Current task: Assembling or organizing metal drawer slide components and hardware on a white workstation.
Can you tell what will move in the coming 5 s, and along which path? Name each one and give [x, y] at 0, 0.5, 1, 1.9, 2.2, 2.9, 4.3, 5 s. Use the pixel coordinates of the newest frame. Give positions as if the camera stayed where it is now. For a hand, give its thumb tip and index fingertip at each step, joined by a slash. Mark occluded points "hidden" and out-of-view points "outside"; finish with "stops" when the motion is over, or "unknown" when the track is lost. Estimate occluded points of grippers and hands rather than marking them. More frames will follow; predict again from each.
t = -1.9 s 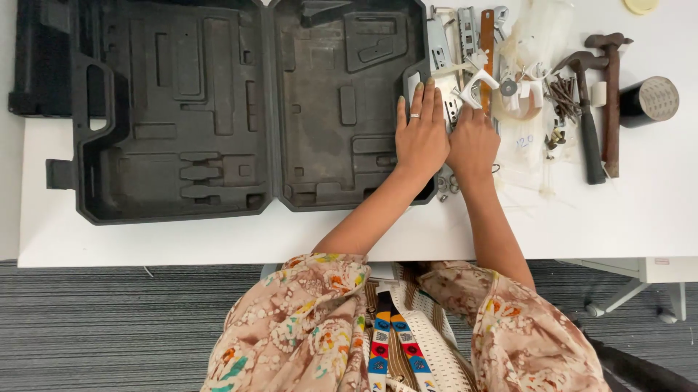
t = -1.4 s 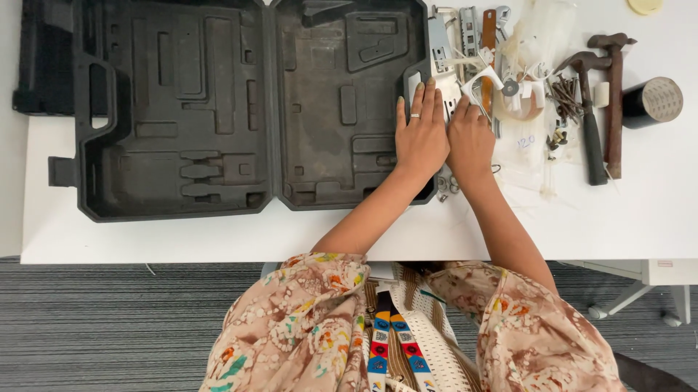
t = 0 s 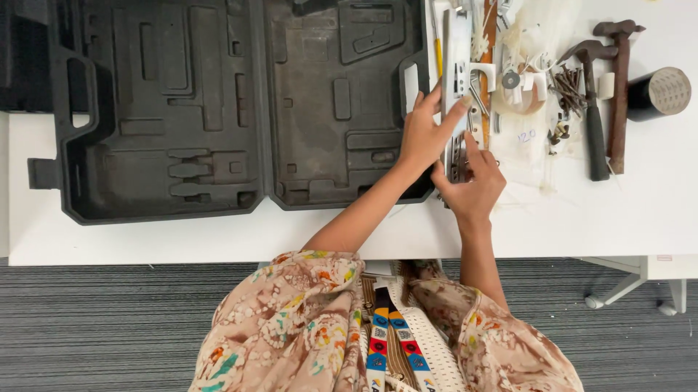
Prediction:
silver metal drawer slide: [456, 85] [464, 79] [460, 82] [341, 132] [335, 121] [324, 118] [318, 116] [316, 116]
left hand: [467, 103]/[455, 84] [458, 96]/[467, 79] [454, 95]/[464, 76] [315, 162]/[277, 122] [342, 226]/[299, 153] [318, 194]/[312, 154] [305, 193]/[310, 157] [302, 194]/[309, 158]
right hand: [438, 164]/[468, 133] [443, 155]/[465, 146] [450, 145]/[455, 147] [352, 162]/[347, 142] [336, 151]/[334, 135] [329, 160]/[330, 124] [322, 168]/[329, 134] [319, 171]/[325, 139]

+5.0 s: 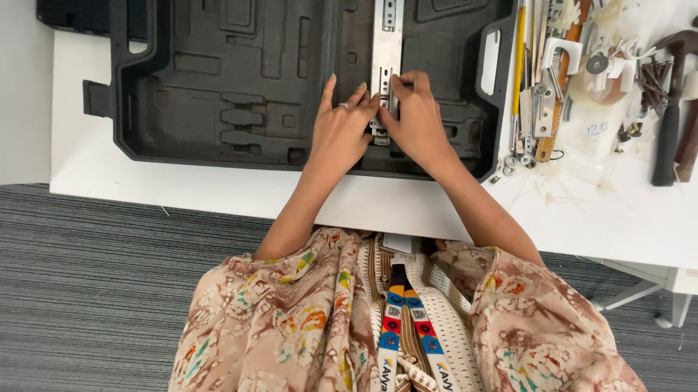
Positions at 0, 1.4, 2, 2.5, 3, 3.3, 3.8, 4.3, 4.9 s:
silver metal drawer slide: [386, 52] [388, 55] [389, 48] [395, 53] [407, 48] stops
orange hacksaw blade: [560, 68] [560, 68] [560, 68] [560, 68] [560, 68] [560, 68] [580, 74] [587, 74] [587, 71]
left hand: [362, 135]/[375, 96] [375, 140]/[379, 87] [365, 119]/[380, 75] [400, 135]/[390, 75] [427, 153]/[412, 102] stops
right hand: [383, 111]/[395, 76] [428, 105]/[437, 76] [397, 135]/[401, 93] [427, 129]/[441, 89] [571, 130]/[586, 120] [547, 114]/[562, 107] [568, 111]/[584, 103] [554, 116]/[564, 115] [547, 111]/[555, 118]

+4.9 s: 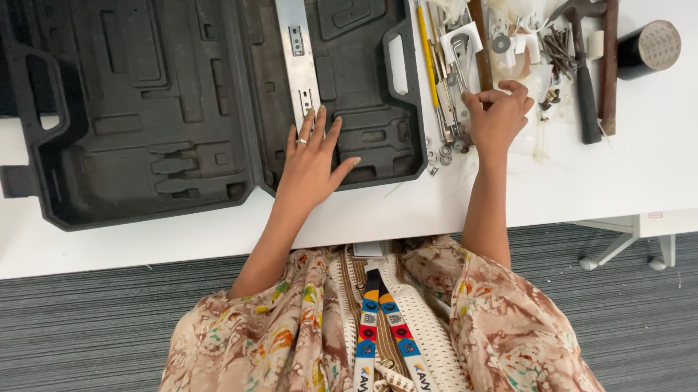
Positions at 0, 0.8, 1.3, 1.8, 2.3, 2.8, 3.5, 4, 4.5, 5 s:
perforated metal strip: hidden [488, 37] [547, 53] [467, 53] [293, 73] [286, 74] [296, 71] stops
left hand: [357, 160]/[336, 121] [358, 161]/[336, 121] [357, 160]/[335, 122] [344, 152]/[325, 108] [276, 126]/[269, 99] [284, 133]/[283, 102] [297, 150]/[296, 115] [309, 145]/[300, 114] [306, 143]/[300, 111] [306, 139]/[302, 106]
right hand: [465, 98]/[475, 102] [532, 64]/[530, 77] [638, 89]/[616, 101] [538, 24]/[523, 40] [288, 120]/[301, 113] [280, 120]/[287, 113] [308, 125]/[302, 121] [315, 140]/[303, 125] [313, 141]/[303, 125] [315, 144]/[310, 126]

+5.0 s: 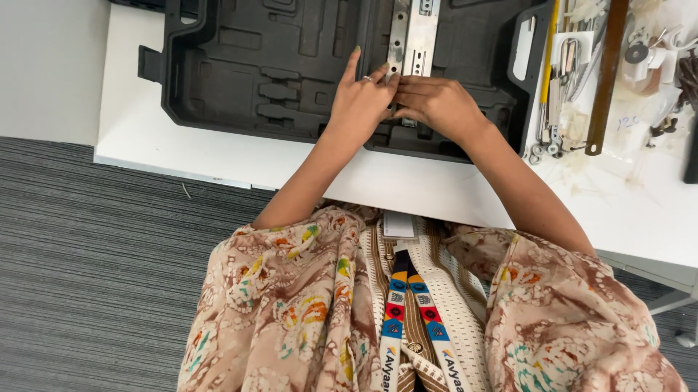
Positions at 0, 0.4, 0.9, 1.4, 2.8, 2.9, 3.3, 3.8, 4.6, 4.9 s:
orange hacksaw blade: [609, 61] [609, 61] [609, 61] [609, 61] [603, 69] [609, 63] [689, 54] [439, 38] [393, 41] [395, 42]
left hand: [384, 110]/[393, 74] [393, 112]/[394, 74] [388, 121]/[385, 63] [386, 125]/[390, 66] [419, 120]/[378, 35] [396, 113]/[369, 28] [315, 95]/[321, 16] [323, 88]/[328, 16] [348, 79]/[352, 25] [351, 76]/[354, 25]
right hand: [397, 118]/[397, 97] [397, 117]/[396, 94] [404, 105]/[424, 61] [403, 110]/[414, 67] [603, 104]/[605, 104] [609, 104]/[607, 103] [678, 98]/[669, 96] [439, 80]/[443, 77] [398, 80]/[402, 79] [406, 80]/[407, 77]

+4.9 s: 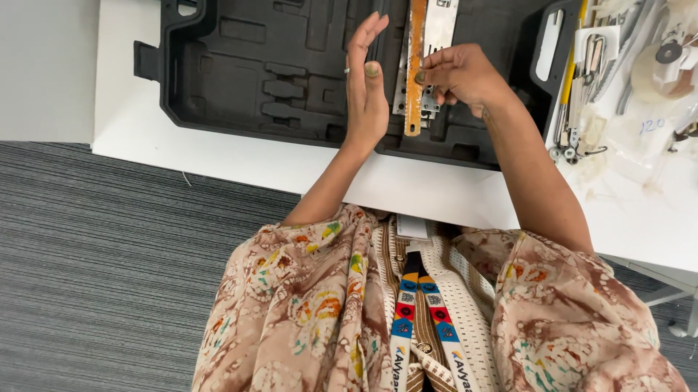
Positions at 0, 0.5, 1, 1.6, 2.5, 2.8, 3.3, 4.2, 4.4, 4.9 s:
orange hacksaw blade: [416, 37] [411, 39] [398, 43] [398, 44] [399, 47] [399, 48] [398, 43] [395, 43] [398, 20] [398, 20]
left hand: [372, 71]/[375, 18] [371, 70]/[375, 18] [368, 66]/[374, 18] [376, 64]/[380, 21] [379, 62]/[382, 21] [382, 62]/[383, 22] [403, 63]/[393, 30] [395, 59]/[375, 18] [410, 70]/[392, 18] [403, 70]/[393, 20]
right hand: [423, 76]/[424, 73] [415, 76]/[418, 60] [400, 78]/[404, 67] [399, 78]/[405, 60] [401, 78]/[416, 52] [397, 77]/[413, 54] [542, 19]/[530, 49] [472, 63]/[477, 53] [544, 61]/[548, 57] [619, 79]/[630, 69]

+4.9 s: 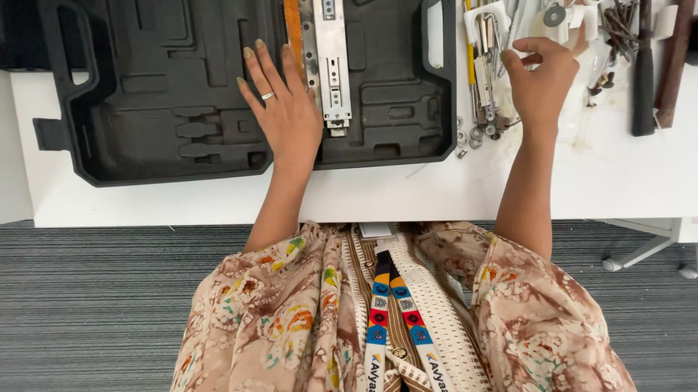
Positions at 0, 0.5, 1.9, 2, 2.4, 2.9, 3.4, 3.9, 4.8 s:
white U-shaped plastic bracket: [485, 16] [485, 16] [485, 16] [485, 16] [485, 16] [485, 16] [485, 16] [479, 16] [526, 5]
left hand: [310, 90]/[281, 48] [306, 92]/[296, 54] [311, 90]/[292, 59] [311, 91]/[291, 60] [311, 91]/[293, 59] stops
right hand: [510, 55]/[517, 44] [520, 10]/outside [513, 38]/[528, 31] [512, 39]/[528, 34] [521, 32]/[531, 23] [512, 22]/[527, 18] [512, 22]/[520, 29] [489, 17]/[497, 0] [547, 11]/[540, 1]

